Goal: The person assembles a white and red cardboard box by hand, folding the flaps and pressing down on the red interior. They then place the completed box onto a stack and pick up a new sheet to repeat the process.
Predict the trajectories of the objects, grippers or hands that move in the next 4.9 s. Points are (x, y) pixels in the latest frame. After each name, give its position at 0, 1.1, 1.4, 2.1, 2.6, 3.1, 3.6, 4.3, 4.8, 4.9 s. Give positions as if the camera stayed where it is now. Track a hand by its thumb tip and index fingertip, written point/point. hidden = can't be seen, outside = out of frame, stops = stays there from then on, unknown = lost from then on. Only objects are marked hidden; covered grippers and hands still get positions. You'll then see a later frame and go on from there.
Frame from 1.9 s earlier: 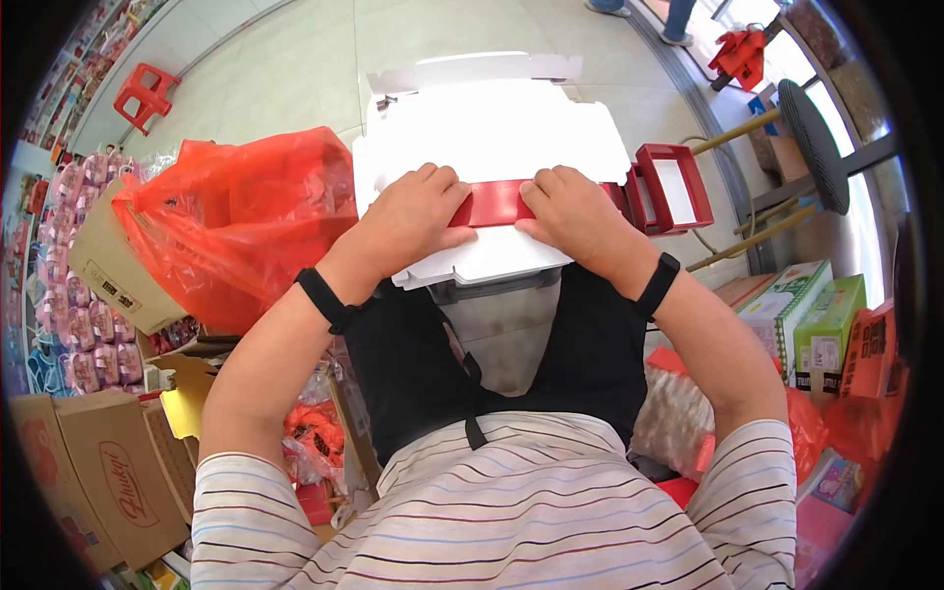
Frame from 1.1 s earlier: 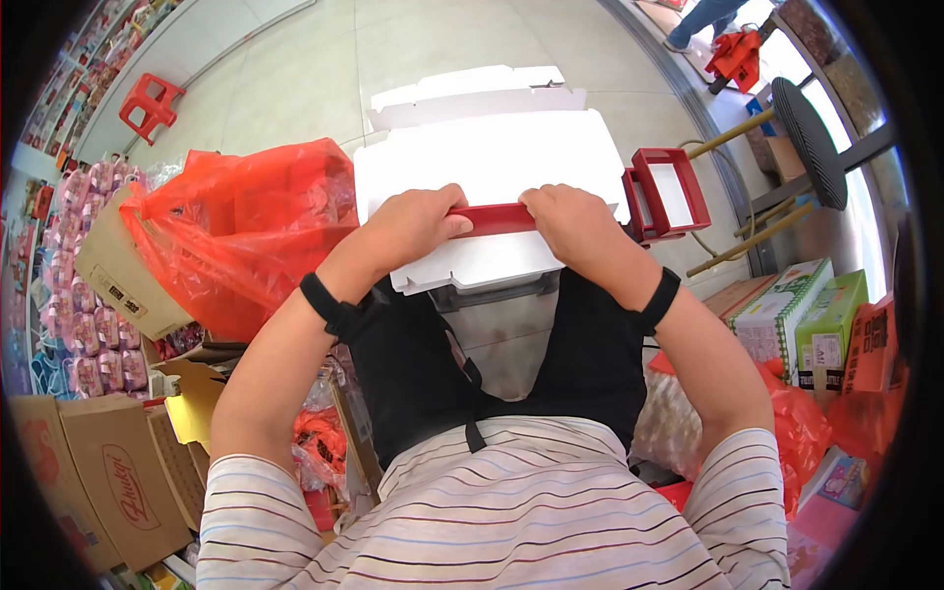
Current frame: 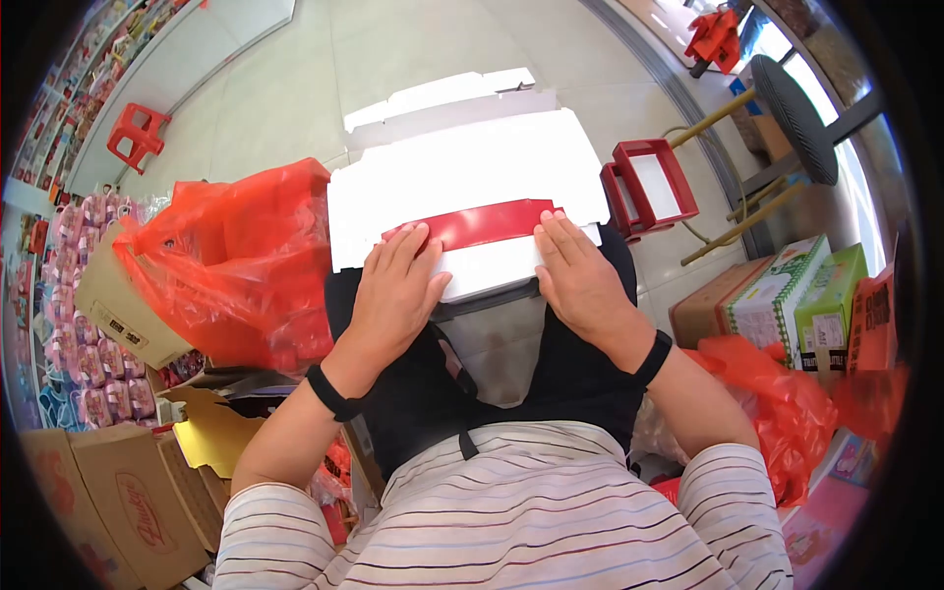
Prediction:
red and white cardboard box: (466, 177) (462, 193) (446, 177) (449, 155) (450, 157) (447, 157) (450, 152) (460, 158) (464, 150) (465, 149)
left hand: (440, 278)/(437, 240) (438, 249)/(429, 246) (411, 274)/(408, 255) (438, 209)/(413, 221) (441, 212)/(413, 221) (445, 225)/(424, 205) (442, 236)/(435, 212) (441, 214)/(430, 187) (466, 264)/(471, 215) (464, 267)/(462, 221)
right hand: (543, 270)/(543, 228) (526, 289)/(508, 266) (518, 263)/(501, 244) (494, 196)/(509, 190) (495, 201)/(505, 190) (493, 203)/(503, 185) (503, 221)/(503, 202) (511, 202)/(515, 183) (492, 258)/(482, 218) (493, 259)/(488, 217)

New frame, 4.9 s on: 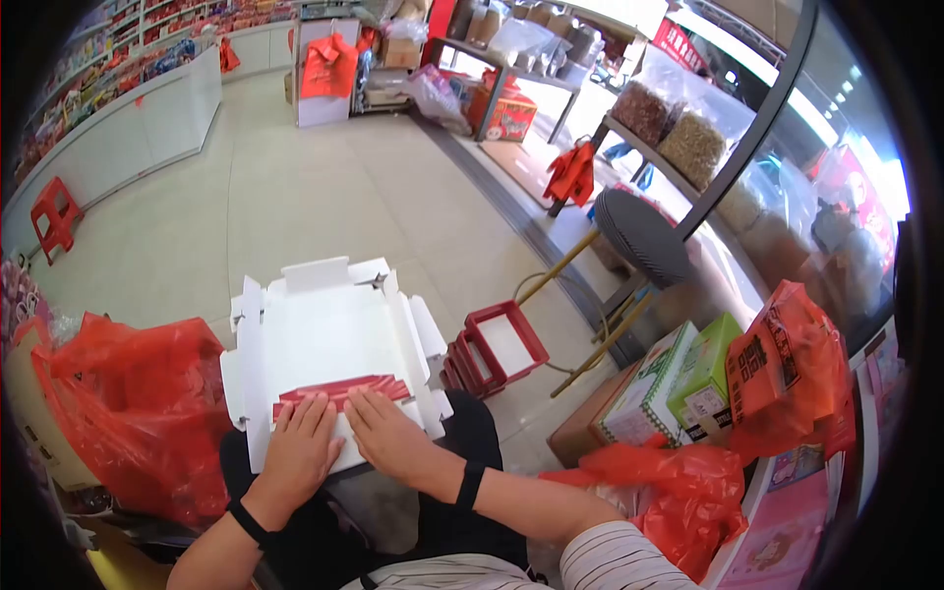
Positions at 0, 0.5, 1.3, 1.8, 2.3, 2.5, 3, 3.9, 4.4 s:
red and white cardboard box: (330, 347) (336, 341) (323, 370) (310, 385) (315, 398) (317, 398) (320, 398) (327, 409) (331, 400)
left hand: (338, 446)/(331, 409) (323, 444)/(313, 408) (320, 435)/(311, 401) (342, 477)/(351, 463) (357, 503)/(379, 483) (323, 508)/(315, 478) (279, 447)/(277, 423) (300, 481)/(300, 451) (321, 444)/(311, 443)
right hand: (361, 438)/(352, 404) (375, 435)/(371, 400) (440, 375)/(427, 371) (401, 378)/(412, 381) (386, 390)/(415, 392) (389, 389)/(410, 383) (389, 406)/(379, 395) (388, 443)/(386, 434) (374, 426)/(391, 431)

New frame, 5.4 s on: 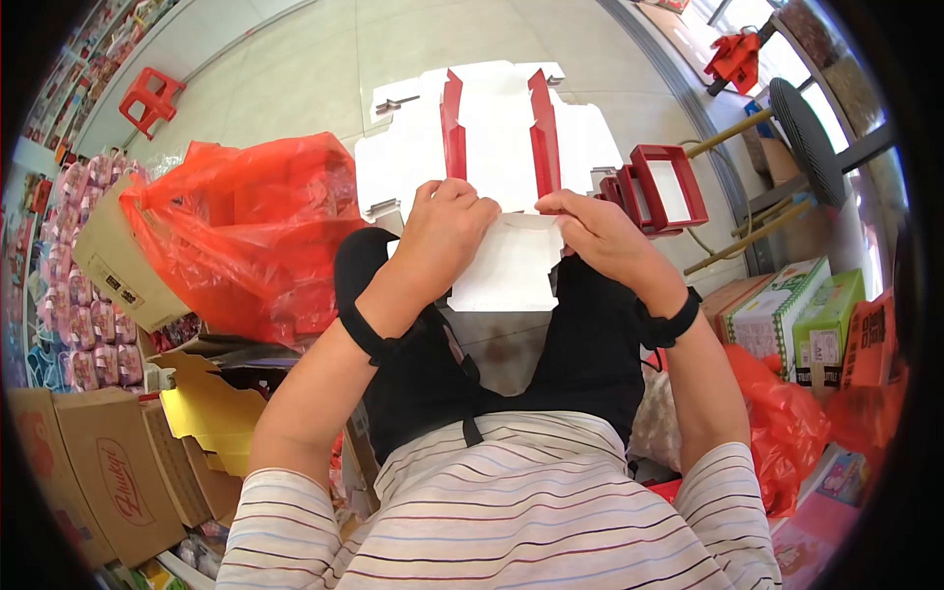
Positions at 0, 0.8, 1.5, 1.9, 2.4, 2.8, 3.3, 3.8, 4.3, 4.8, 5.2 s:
red and white cardboard box: (499, 170) (500, 163) (512, 162) (515, 161) (514, 154) (514, 152) (508, 155) (505, 157) stops
left hand: (485, 222)/(489, 213) (434, 279)/(437, 242) (468, 225)/(504, 194) (472, 246)/(511, 222) (487, 227)/(497, 192) (497, 214)/(486, 159) (491, 234)/(495, 214) (488, 236)/(489, 217) stops
right hand: (556, 224)/(544, 212) (545, 223)/(550, 221) (550, 217)/(556, 216) (566, 252)/(557, 233) (548, 222)/(560, 225) (541, 214)/(562, 180) (544, 236)/(551, 215) (544, 233)/(555, 219) stops

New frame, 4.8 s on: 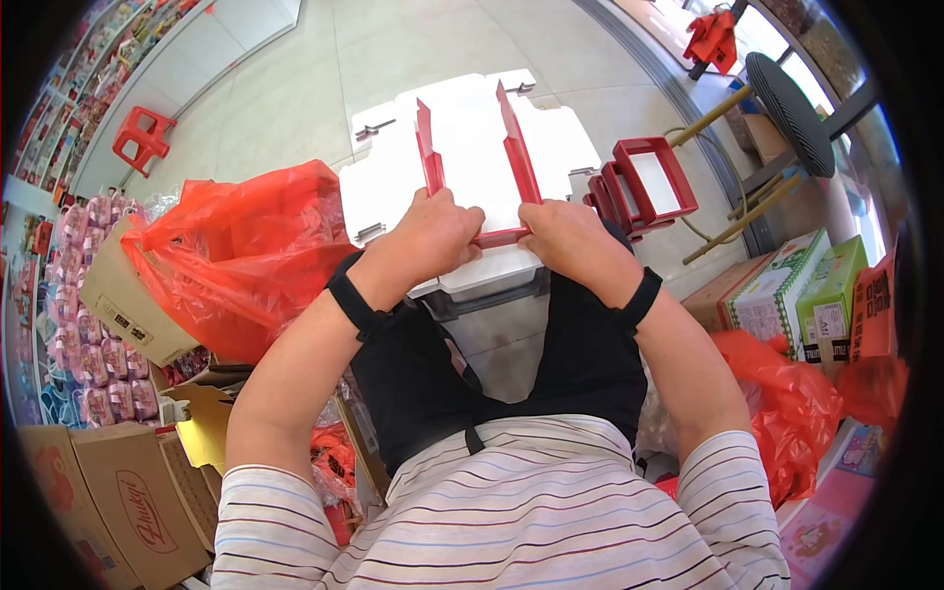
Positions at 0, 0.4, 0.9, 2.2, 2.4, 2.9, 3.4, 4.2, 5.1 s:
red and white cardboard box: (475, 171) (473, 170) (487, 167) (447, 209) (447, 193) (444, 175) (447, 174) stops
left hand: (471, 255)/(464, 237) (474, 255)/(468, 237) (510, 212)/(479, 186) (429, 273)/(421, 251) (427, 252)/(422, 241) (426, 216)/(422, 218) (439, 218)/(430, 220) (447, 222)/(436, 226) (409, 268)/(414, 239)
right hand: (526, 241)/(535, 232) (525, 240)/(535, 232) (490, 271)/(492, 250) (537, 231)/(513, 212) (515, 231)/(508, 216) (482, 220)/(491, 217) (482, 218)/(492, 218) (507, 223)/(493, 214) (498, 210)/(502, 207)

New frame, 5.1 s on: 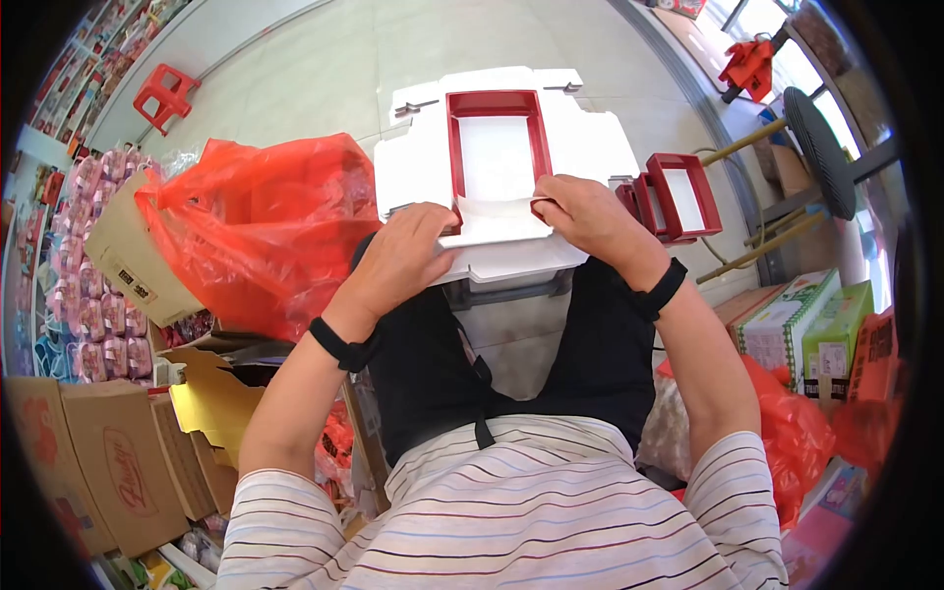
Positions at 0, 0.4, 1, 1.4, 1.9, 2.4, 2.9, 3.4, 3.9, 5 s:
red and white cardboard box: (497, 159) (506, 161) (526, 173) (528, 172) (536, 169) (536, 164) stops
left hand: (441, 253)/(451, 223) (449, 251)/(468, 226) (477, 248)/(524, 217) (484, 246)/(524, 220) (500, 228)/(523, 213) (511, 209)/(497, 157) (508, 229)/(517, 195) (512, 229)/(521, 203) (512, 229)/(516, 211) (514, 229)/(512, 215)
right hand: (540, 205)/(544, 202) (550, 208)/(557, 205) (571, 227)/(576, 227) (576, 254)/(573, 231) (567, 231)/(570, 224) (557, 213)/(579, 178) (561, 229)/(573, 199) (557, 231)/(565, 205) (562, 226)/(564, 218) (548, 222)/(543, 222)

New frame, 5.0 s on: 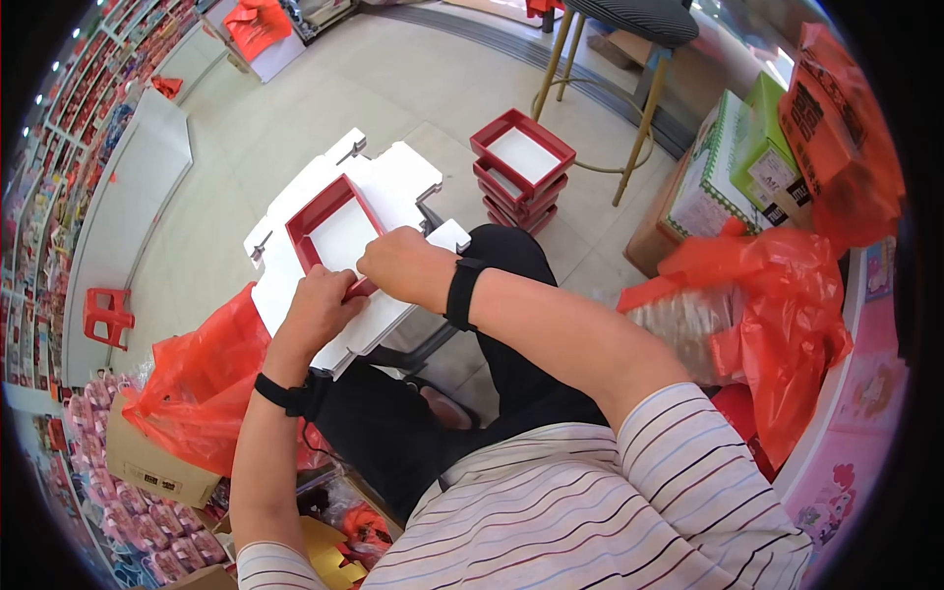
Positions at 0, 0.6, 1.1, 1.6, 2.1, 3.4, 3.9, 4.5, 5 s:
red and white cardboard box: (342, 236) (354, 207) (638, 155) (584, 246) (573, 261) hidden hidden hidden hidden
flat white and red cardboard sheet: (389, 201) (389, 201) (389, 201) (389, 201) (389, 201) (332, 253) (331, 244) (332, 235) (334, 237)
left hand: (360, 300)/(355, 289) (364, 279)/(359, 240) (379, 306)/(358, 272) (378, 305)/(358, 271) (382, 308)/(358, 271) (378, 328)/(350, 296) (329, 297)/(322, 298) (326, 282)/(320, 290) (329, 284)/(319, 290)
right hand: (387, 274)/(386, 276) (396, 258)/(387, 253) (632, 213)/(629, 202) (577, 273)/(574, 273) (570, 287)/(569, 285) (422, 295)/(393, 262) (378, 248)/(388, 237) (373, 238)/(379, 227) (373, 241)/(382, 230)

